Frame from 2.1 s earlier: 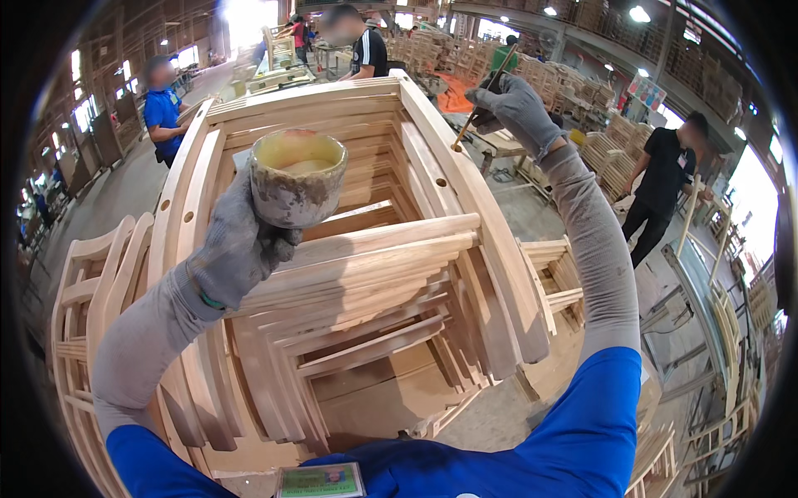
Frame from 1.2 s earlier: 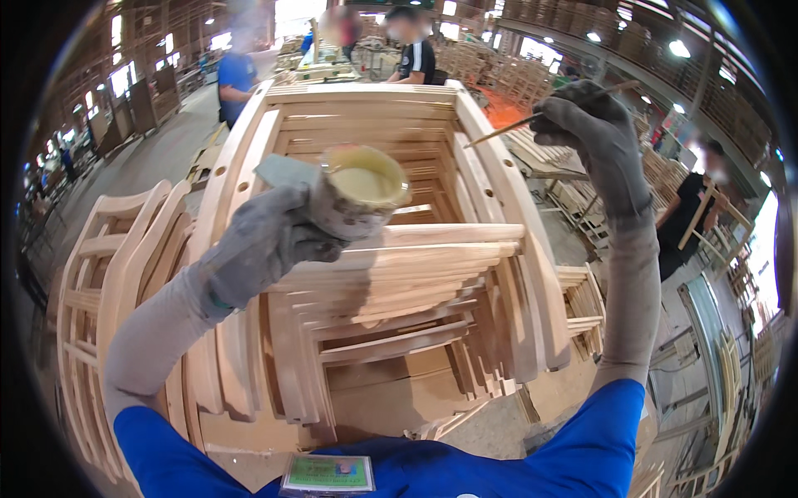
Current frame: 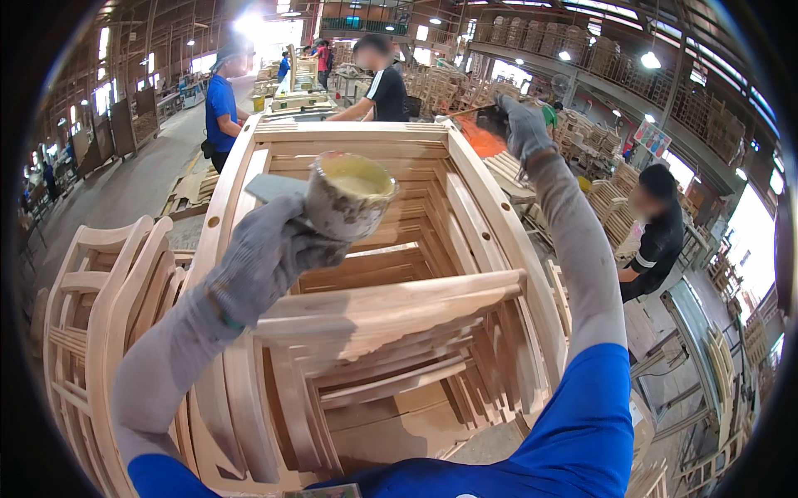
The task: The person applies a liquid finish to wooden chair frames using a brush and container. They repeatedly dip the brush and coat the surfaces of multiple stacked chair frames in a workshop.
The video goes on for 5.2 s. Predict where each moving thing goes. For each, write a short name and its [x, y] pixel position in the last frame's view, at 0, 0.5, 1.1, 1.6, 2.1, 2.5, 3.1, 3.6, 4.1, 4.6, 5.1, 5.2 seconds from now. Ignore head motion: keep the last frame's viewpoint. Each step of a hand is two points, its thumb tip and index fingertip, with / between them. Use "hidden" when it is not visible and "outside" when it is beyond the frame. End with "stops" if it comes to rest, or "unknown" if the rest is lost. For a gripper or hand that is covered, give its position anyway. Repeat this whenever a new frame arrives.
stained glue cup: [349, 195] [231, 190] [189, 207] [190, 214] [226, 254] [216, 284] [202, 190] [142, 223] [142, 236] [139, 257] [117, 311] [113, 329]
thin wooden applicator stick: [486, 106] [494, 104] [480, 100] [479, 97] [385, 111] [297, 170] [286, 109] [287, 76] [259, 92] [252, 91] [263, 80] [265, 83]
flat gray scraper: [277, 189] [167, 202] [136, 224] [136, 231] [153, 261] [141, 284] [145, 208] [97, 249] [101, 261] [98, 281] [89, 337] [89, 352]
left hand: [296, 193]/[326, 203] [177, 207]/[214, 196] [146, 226]/[175, 220] [147, 232]/[177, 224] [177, 279]/[208, 269] [156, 299]/[199, 287] [160, 209]/[195, 203] [105, 251]/[134, 237] [107, 260]/[136, 248] [106, 281]/[131, 270] [94, 335]/[110, 309] [94, 355]/[102, 324]
right hand: [496, 91]/[487, 100] [489, 90]/[496, 100] [470, 88]/[480, 91] [468, 93]/[473, 93] [396, 102]/[381, 90] [296, 175]/[278, 162] [293, 89]/[280, 100] [275, 64]/[286, 71] [248, 82]/[253, 80] [240, 88]/[249, 88] [256, 72]/[258, 74] [265, 63]/[269, 65]

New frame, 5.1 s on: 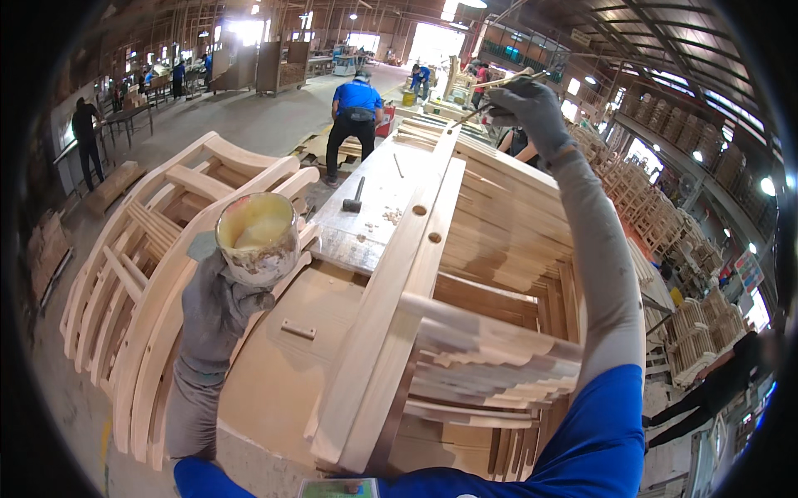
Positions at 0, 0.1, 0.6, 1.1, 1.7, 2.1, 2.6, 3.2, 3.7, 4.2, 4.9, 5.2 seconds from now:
stained glue cup: [258, 239] [241, 253] [227, 367] [200, 485] outside [108, 459] [79, 368] [90, 355] [85, 351] [79, 346] [55, 328] [63, 329]
thin wooden applicator stick: [496, 101] [513, 111] [497, 335] outside outside [139, 460] [128, 344] [127, 326] [128, 330] [95, 338] [57, 360] [64, 352]
flat gray scraper: [203, 247] [192, 261] [190, 341] [159, 441] [117, 476] [83, 422] [69, 335] [81, 321] [77, 316] [70, 312] [48, 307] [57, 300]
left hand: [215, 249]/[247, 232] [199, 267]/[227, 242] [190, 348]/[228, 339] [158, 453]/[192, 454] [125, 489]/[147, 496] [87, 437]/[103, 436] [66, 344]/[80, 347] [78, 331]/[92, 333] [74, 327]/[87, 329] [70, 325]/[79, 323] [59, 338]/[52, 314] [57, 314]/[64, 307]
right hand: [495, 91]/[492, 92] [523, 94]/[520, 96] [529, 352]/[527, 324] outside outside [140, 463]/[140, 452] [123, 338]/[130, 338] [124, 326]/[131, 330] [125, 325]/[132, 332] [96, 337]/[97, 332] [55, 374]/[55, 371] [62, 356]/[63, 349]

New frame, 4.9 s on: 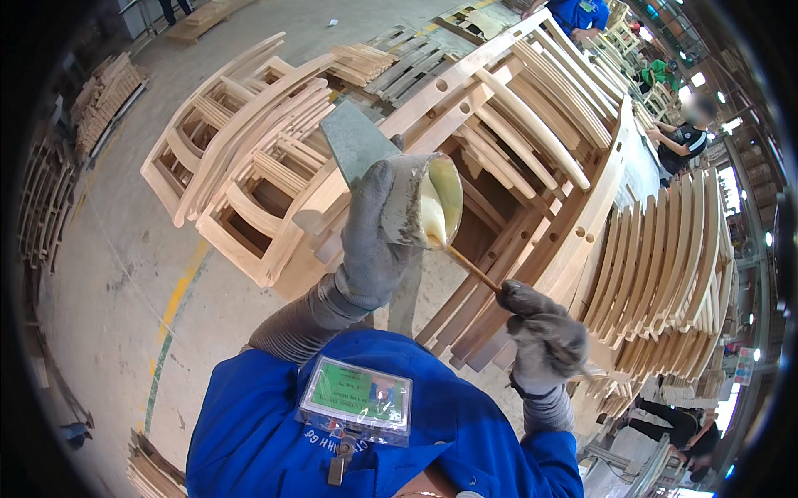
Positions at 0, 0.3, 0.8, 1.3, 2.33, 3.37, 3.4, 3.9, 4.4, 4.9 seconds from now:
stained glue cup: [421, 202] [435, 199] [396, 175] [371, 148] [363, 159] [465, 185] [463, 177] [392, 62] [355, 70] [357, 71]
thin wooden applicator stick: [505, 293] [530, 267] [493, 54] [458, 33] [478, 42] [544, 175] [540, 168] [574, 31] [562, 29] [556, 20]
flat gray scraper: [354, 139] [383, 126] [346, 123] [322, 105] [307, 121] [422, 123] [420, 115] [357, 23] [323, 36] [324, 37]
left hand: [431, 224]/[402, 162] [386, 158]/[434, 148] [389, 176]/[374, 144] [331, 154]/[356, 119] [356, 171]/[334, 134] [423, 138]/[474, 147] [422, 135]/[474, 144] [357, 34]/[399, 38] [320, 47]/[358, 49] [320, 48]/[358, 50]
right hand: [513, 331]/[525, 325] [534, 279]/[550, 265] [505, 43]/[500, 39] [443, 41]/[452, 46] [464, 48]/[465, 48] [572, 166]/[555, 160] [566, 163]/[549, 157] [579, 19]/[577, 26] [551, 20]/[555, 26] [540, 16]/[542, 22]

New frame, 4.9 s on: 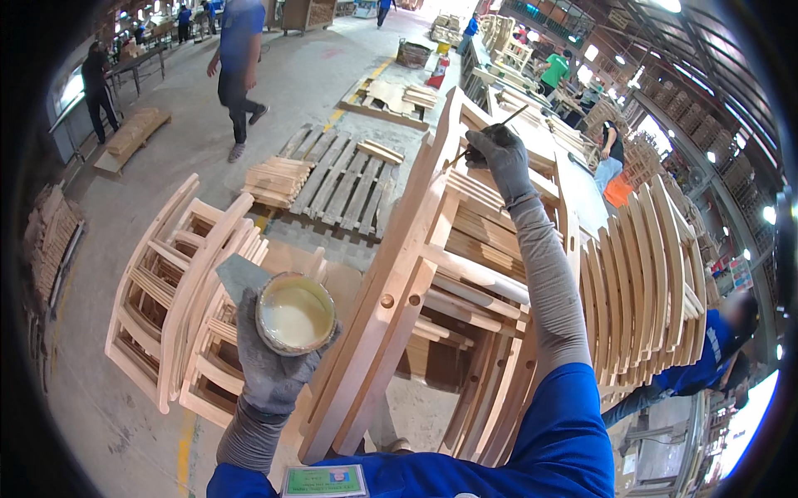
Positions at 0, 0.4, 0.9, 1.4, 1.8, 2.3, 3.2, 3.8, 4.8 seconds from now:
stained glue cup: [295, 314] [309, 342] [461, 409] [512, 392] [511, 357] [486, 349] [470, 354] [476, 377] [618, 440]
thin wooden applicator stick: [490, 132] [510, 158] [587, 402] [581, 368] [625, 274] [601, 218] [594, 220] [630, 307] outside
flat gray scraper: [242, 276] [245, 303] [403, 372] [475, 351] [476, 313] [447, 306] [426, 314] [441, 330] hidden
left hand: [245, 296]/[285, 280] [248, 331]/[292, 305] [414, 394]/[462, 373] [481, 372]/[514, 357] [481, 334]/[510, 324] [449, 328]/[481, 319] [430, 332]/[465, 324] [441, 365]/[458, 347] [626, 436]/[627, 430]
right hand: [472, 134]/[474, 139] [496, 166]/[491, 155] [559, 420]/[567, 405] [601, 364]/[588, 361] [632, 272]/[621, 272] [592, 212]/[597, 220] [586, 220]/[591, 220] [619, 304]/[618, 301] outside

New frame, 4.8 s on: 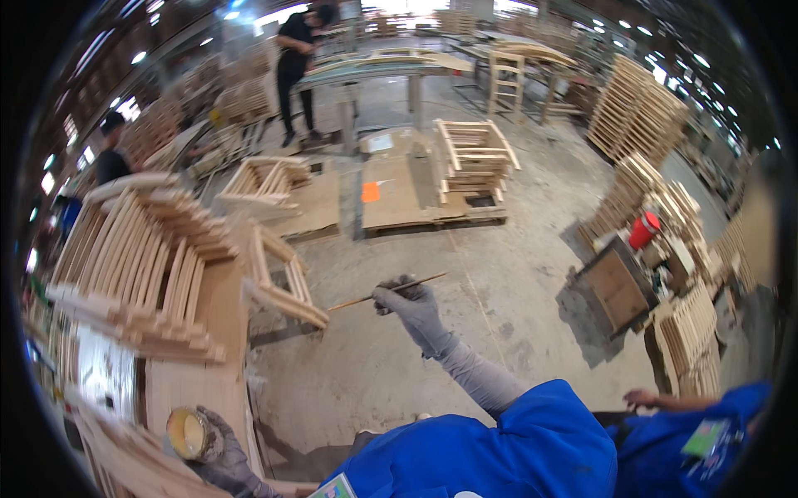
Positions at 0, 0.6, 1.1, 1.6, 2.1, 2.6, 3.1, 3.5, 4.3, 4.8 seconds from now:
stained glue cup: [191, 433] [188, 270] [183, 268] [177, 266] [131, 327] [107, 358] [113, 367] [106, 376] [98, 308] [100, 301]
thin wooden applicator stick: [388, 291] [354, 208] [320, 173] [294, 159] [234, 182] [188, 162] [167, 173] [154, 188] [84, 241] [90, 257]
flat gray scraper: hidden hidden hidden [158, 267] [113, 338] [96, 377] [98, 382] [93, 391] [78, 331] [83, 324]
wooden chair back frame: [100, 237] [100, 237] [100, 237] [100, 237] [100, 237] [100, 237] [91, 257] [86, 252] [81, 257] [81, 257]
left hand: [178, 440]/[179, 417] [179, 267]/[190, 252] [214, 195]/[227, 186] [165, 272]/[168, 255] [119, 337]/[115, 324] [97, 374]/[94, 356] [106, 381]/[101, 365] [98, 387]/[94, 378] [84, 326]/[84, 307] [88, 321]/[88, 300]
right hand: [381, 294]/[379, 291] [341, 208]/[341, 204] [310, 177]/[312, 171] [283, 165]/[280, 161] [236, 182]/[232, 181] [194, 160]/[189, 159] [169, 172]/[165, 170] [155, 188]/[151, 187] [87, 253]/[82, 253] [89, 251]/[89, 255]

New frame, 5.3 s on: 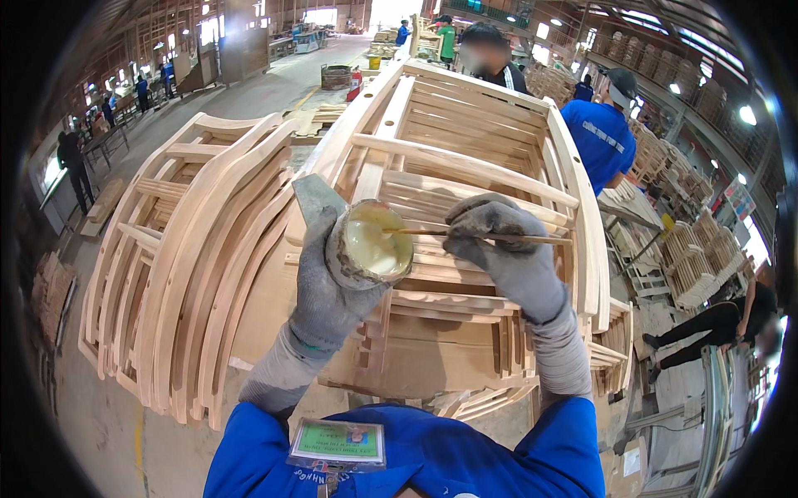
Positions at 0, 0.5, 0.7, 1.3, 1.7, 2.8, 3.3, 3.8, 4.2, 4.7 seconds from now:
stained glue cup: [370, 245] [355, 228] [353, 220] [379, 230] [374, 208] [245, 192] [230, 209] [298, 193] [431, 232] [497, 258]
thin wooden applicator stick: [480, 234] [560, 238] [571, 224] [476, 184] [454, 173] [411, 72] [394, 78] [445, 62] [542, 187] [578, 235]
flat gray scraper: [317, 198] [301, 185] [298, 179] [324, 183] [317, 168] [196, 174] [187, 191] [254, 159] [387, 176] [461, 199]
left hand: [327, 213]/[373, 203] [307, 201]/[355, 188] [307, 195]/[356, 180] [333, 200]/[375, 187] [329, 181]/[372, 168] [202, 183]/[239, 158] [196, 204]/[226, 179] [260, 176]/[302, 159] [387, 193]/[438, 190] [460, 213]/[507, 221]
right hand: [451, 246]/[458, 234] [556, 247]/[561, 231] [569, 227]/[571, 214] [483, 189]/[479, 175] [464, 172]/[459, 163] [397, 70]/[402, 73] [383, 85]/[389, 83] [425, 82]/[425, 78] [558, 181]/[553, 170] [600, 236]/[592, 228]

